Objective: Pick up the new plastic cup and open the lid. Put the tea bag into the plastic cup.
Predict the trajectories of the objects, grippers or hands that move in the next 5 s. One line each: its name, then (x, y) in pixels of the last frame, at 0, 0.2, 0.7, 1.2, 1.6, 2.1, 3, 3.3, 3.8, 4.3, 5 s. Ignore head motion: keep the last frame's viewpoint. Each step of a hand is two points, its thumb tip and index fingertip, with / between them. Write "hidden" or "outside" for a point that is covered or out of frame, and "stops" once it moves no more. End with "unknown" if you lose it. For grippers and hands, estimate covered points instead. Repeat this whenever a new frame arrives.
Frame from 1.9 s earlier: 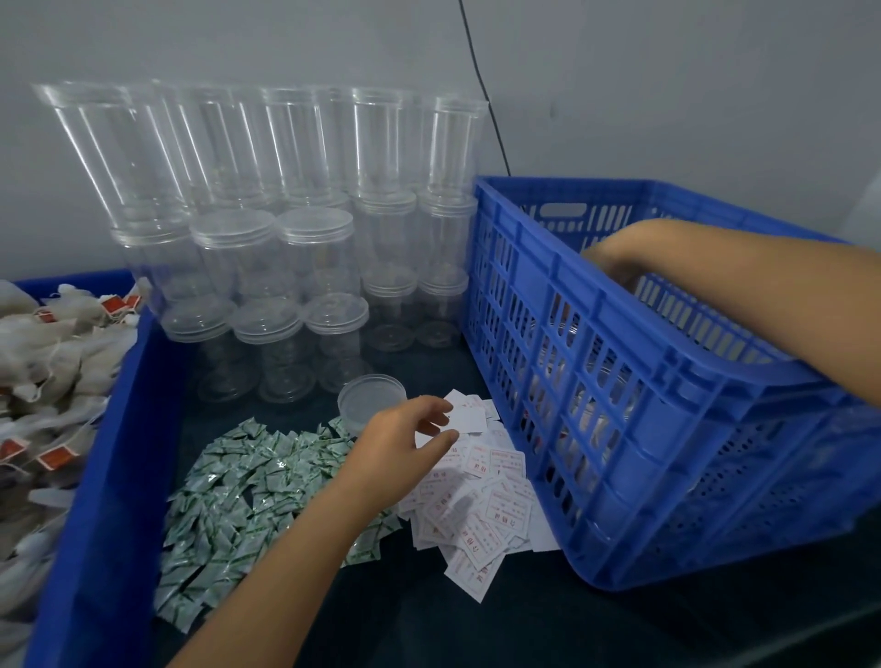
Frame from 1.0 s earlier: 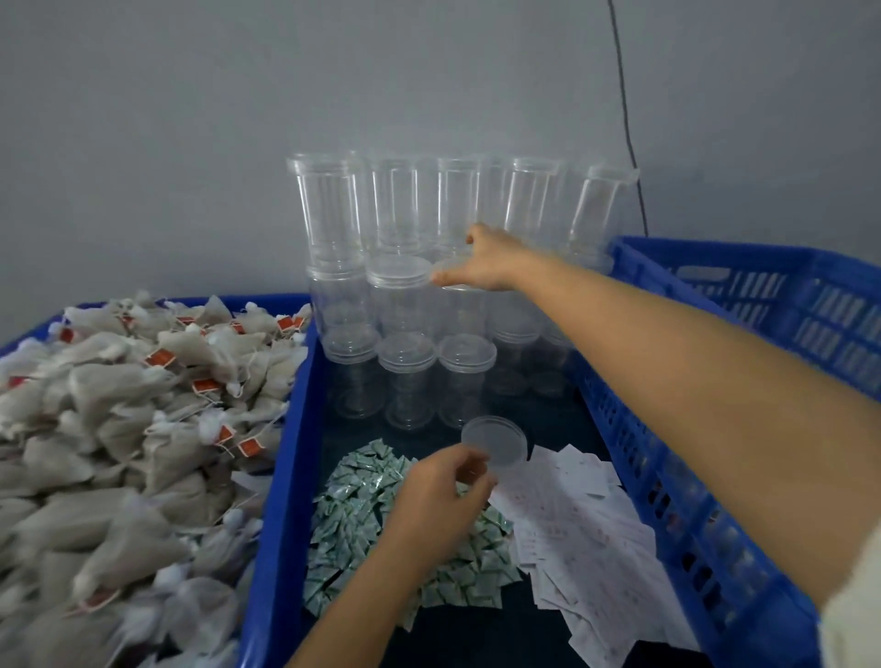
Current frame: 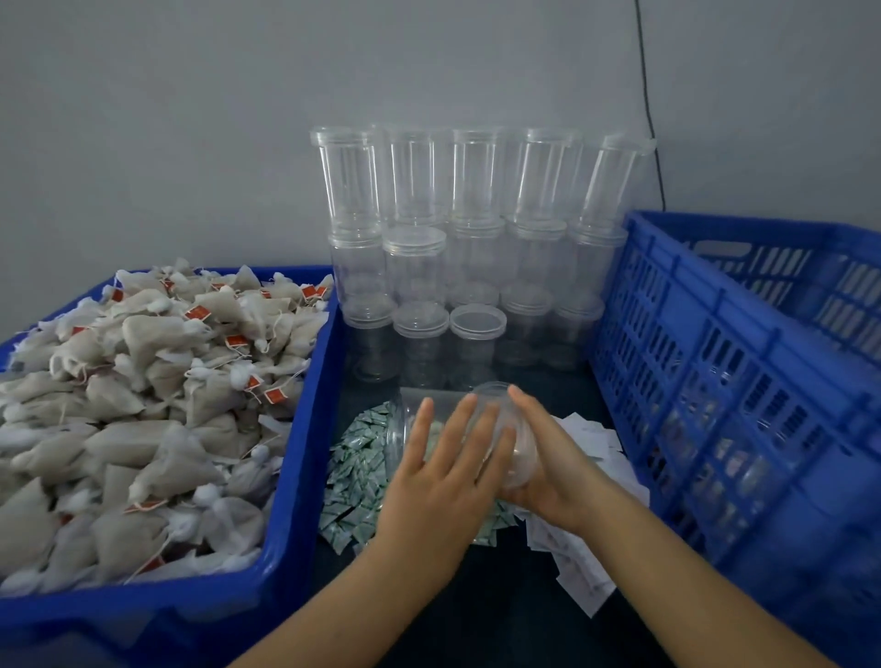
clear plastic jar: (454, 438) (456, 458) (450, 473) (448, 510) (487, 492) (474, 455) (454, 415) (452, 414) (383, 493) (363, 515) (365, 514)
clear round jar lid: (520, 443) (516, 470) (513, 506) (507, 429) (562, 374) (563, 346) (542, 390) stops
left hand: (471, 479)/(492, 430) (451, 513)/(483, 447) (469, 499)/(499, 461) (516, 504)/(485, 424) (485, 468)/(526, 465) (499, 471)/(461, 402) (496, 448)/(437, 376) (490, 455)/(442, 377) (271, 376)/(268, 337) (200, 391)/(207, 379) (207, 348)/(213, 353)
right hand: (499, 389)/(471, 415) (500, 409)/(467, 458) (476, 450)/(461, 528) (483, 398)/(475, 411) (571, 346)/(503, 346) (564, 330)/(579, 331) (529, 332)/(555, 329) (447, 428)/(455, 357) (358, 527)/(386, 419) (336, 568)/(372, 441) (336, 569)/(376, 446)

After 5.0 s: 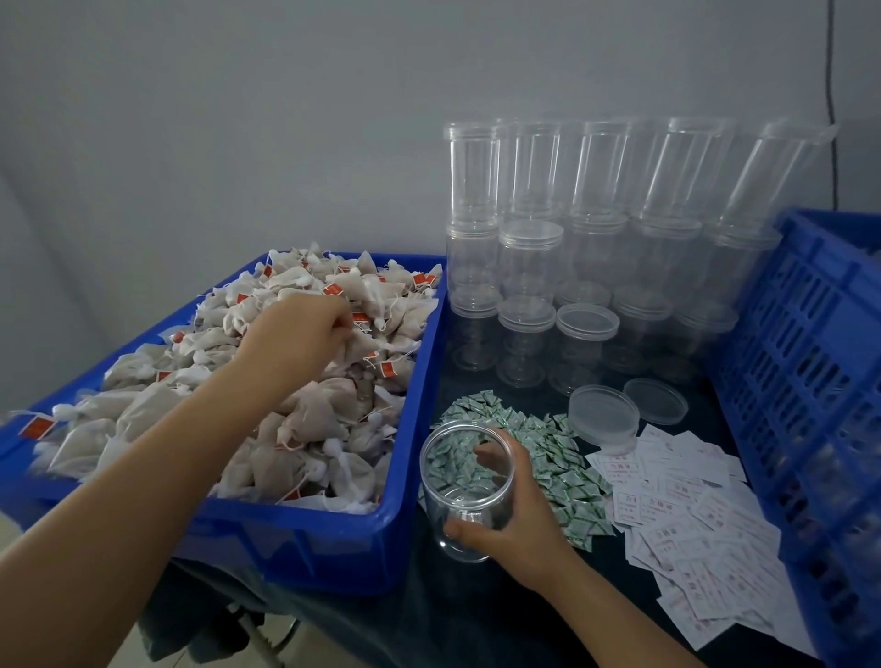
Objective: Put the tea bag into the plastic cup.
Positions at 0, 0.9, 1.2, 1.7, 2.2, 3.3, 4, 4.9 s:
clear plastic jar: (467, 489) (475, 503) (476, 505) (472, 500) (469, 487) (468, 484) (469, 485) (474, 497)
white tea bag with red tag: (344, 347) (479, 487) (476, 491) (471, 497) (466, 503) (466, 501) (466, 501) hidden
white tea bag with red tag: hidden hidden hidden hidden hidden hidden (412, 373) (483, 485)
left hand: (345, 319)/(348, 324) (478, 455)/(482, 464) (475, 476)/(468, 486) (478, 499)/(489, 469) (432, 348)/(439, 343) (344, 346)/(353, 330) (416, 351)/(414, 349) (481, 463)/(488, 459)

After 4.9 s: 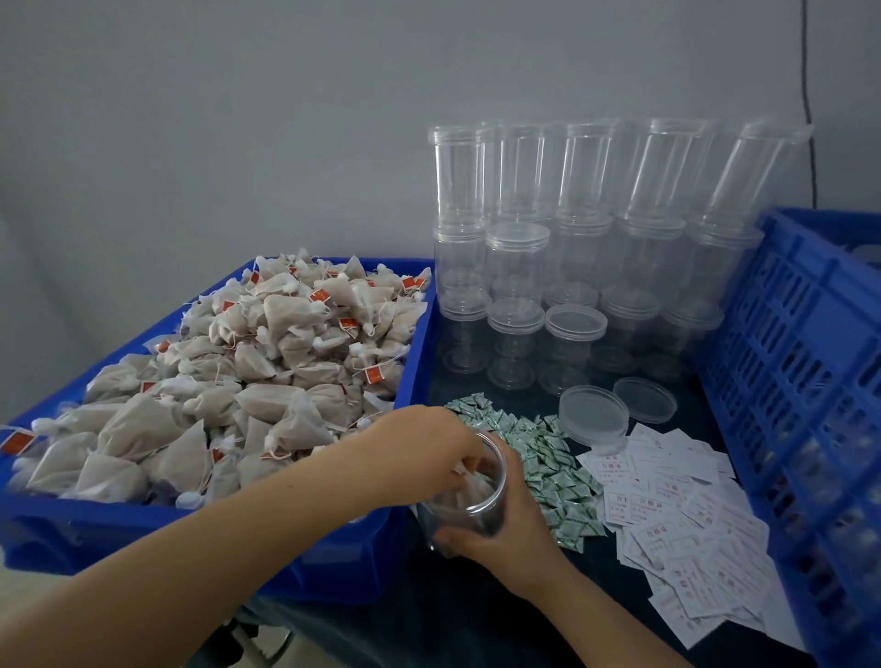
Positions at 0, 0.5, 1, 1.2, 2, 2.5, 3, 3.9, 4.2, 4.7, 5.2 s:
white tea bag with red tag: (472, 489) (471, 499) (462, 500) (459, 500) (443, 502) (444, 501) (444, 501) (444, 500) (443, 500) hidden hidden
white tea bag with red tag: hidden hidden hidden hidden hidden hidden (387, 360) (459, 379) (458, 449) (475, 483) hidden
left hand: (470, 467)/(477, 463) (464, 507)/(469, 494) (381, 466)/(430, 425) unknown

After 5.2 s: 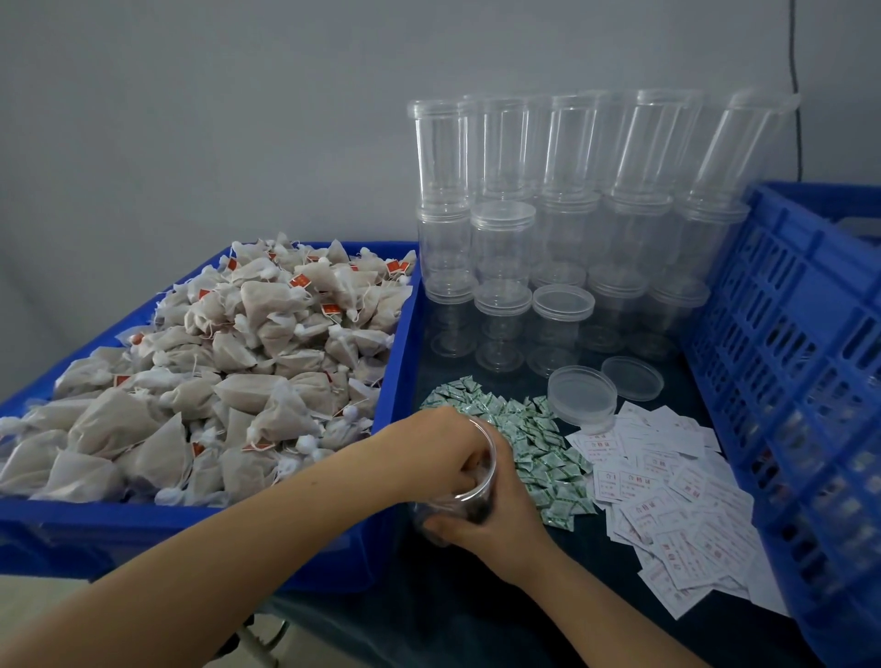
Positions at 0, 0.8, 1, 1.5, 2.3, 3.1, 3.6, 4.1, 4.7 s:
clear plastic jar: (456, 496) (452, 495) (450, 491) (449, 478) (448, 477) (448, 477) (447, 483) (452, 491) (453, 495)
white tea bag with red tag: hidden hidden hidden hidden hidden (415, 303) (449, 400) (468, 453) (470, 470)
left hand: (473, 456)/(460, 466) (465, 491)/(463, 492) (480, 483)/(487, 491) (405, 321)/(413, 307) (367, 343)/(367, 342) (398, 284)/(408, 284) (444, 383)/(457, 378) (451, 427)/(472, 425) (452, 456)/(453, 474)

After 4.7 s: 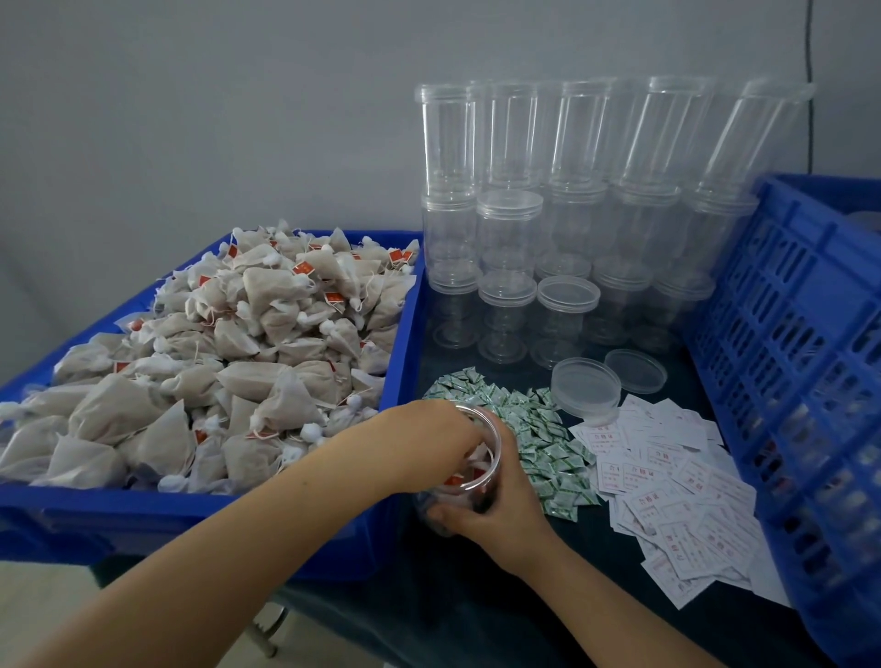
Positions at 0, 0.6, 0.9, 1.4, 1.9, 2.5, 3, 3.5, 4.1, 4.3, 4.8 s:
clear plastic jar: (458, 485) (457, 485) (457, 484) (453, 466) (452, 465) (451, 464) (451, 468) (452, 472) (459, 485) stops
white tea bag with red tag: (475, 460) (468, 464) (465, 466) (460, 469) (460, 470) (459, 468) (459, 470) (460, 470) hidden hidden hidden
white tea bag with red tag: hidden hidden hidden hidden hidden (344, 266) (393, 286) (456, 413) (480, 467) (478, 467) (510, 483)
left hand: (457, 446)/(459, 463) (519, 533)/(437, 465) unknown

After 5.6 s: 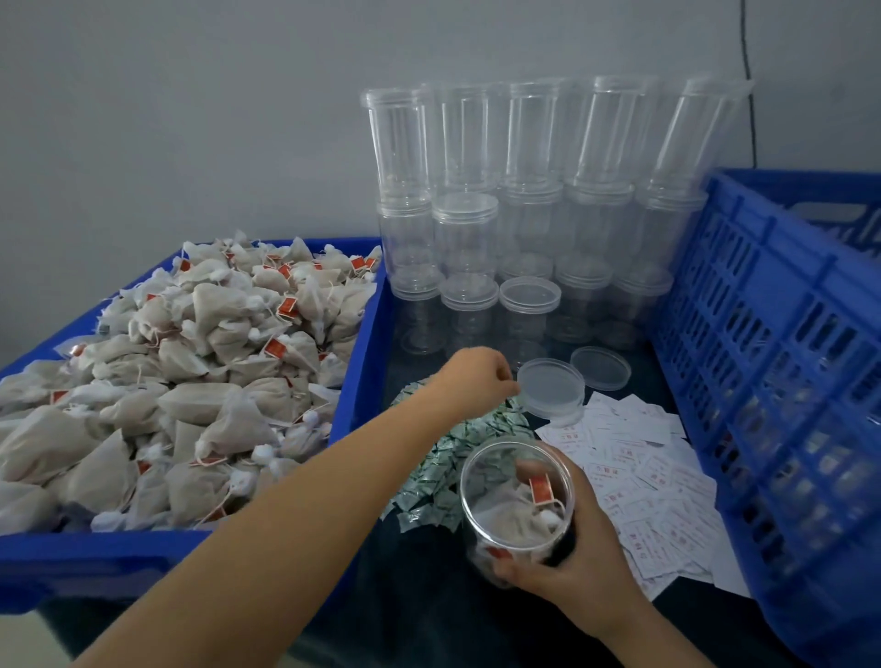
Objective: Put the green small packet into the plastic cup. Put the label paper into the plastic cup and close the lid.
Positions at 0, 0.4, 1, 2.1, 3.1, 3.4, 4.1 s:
clear plastic jar: (515, 512) (534, 510) (532, 509) (586, 524) (615, 523) (612, 523) (614, 538)
white tea bag with red tag: (523, 519) (540, 519) (540, 512) (596, 533) (625, 532) (623, 533) (621, 555)
small green packet: hidden hidden (537, 391) (588, 507) (617, 508) (616, 506) hidden
white label paper with red print: hidden hidden hidden hidden hidden (599, 410) (637, 516)
left hand: (519, 383)/(505, 390) (518, 416)/(501, 406) (530, 397)/(530, 386) (571, 411)/(565, 408) (583, 444)/(588, 450) (602, 398)/(582, 412) (630, 489)/(628, 494)
right hand: (483, 552)/(515, 449) (506, 544)/(534, 451) (502, 551)/(532, 451) (556, 562)/(588, 464) (590, 561)/(615, 478) (590, 564)/(615, 478) (584, 554)/(619, 473)

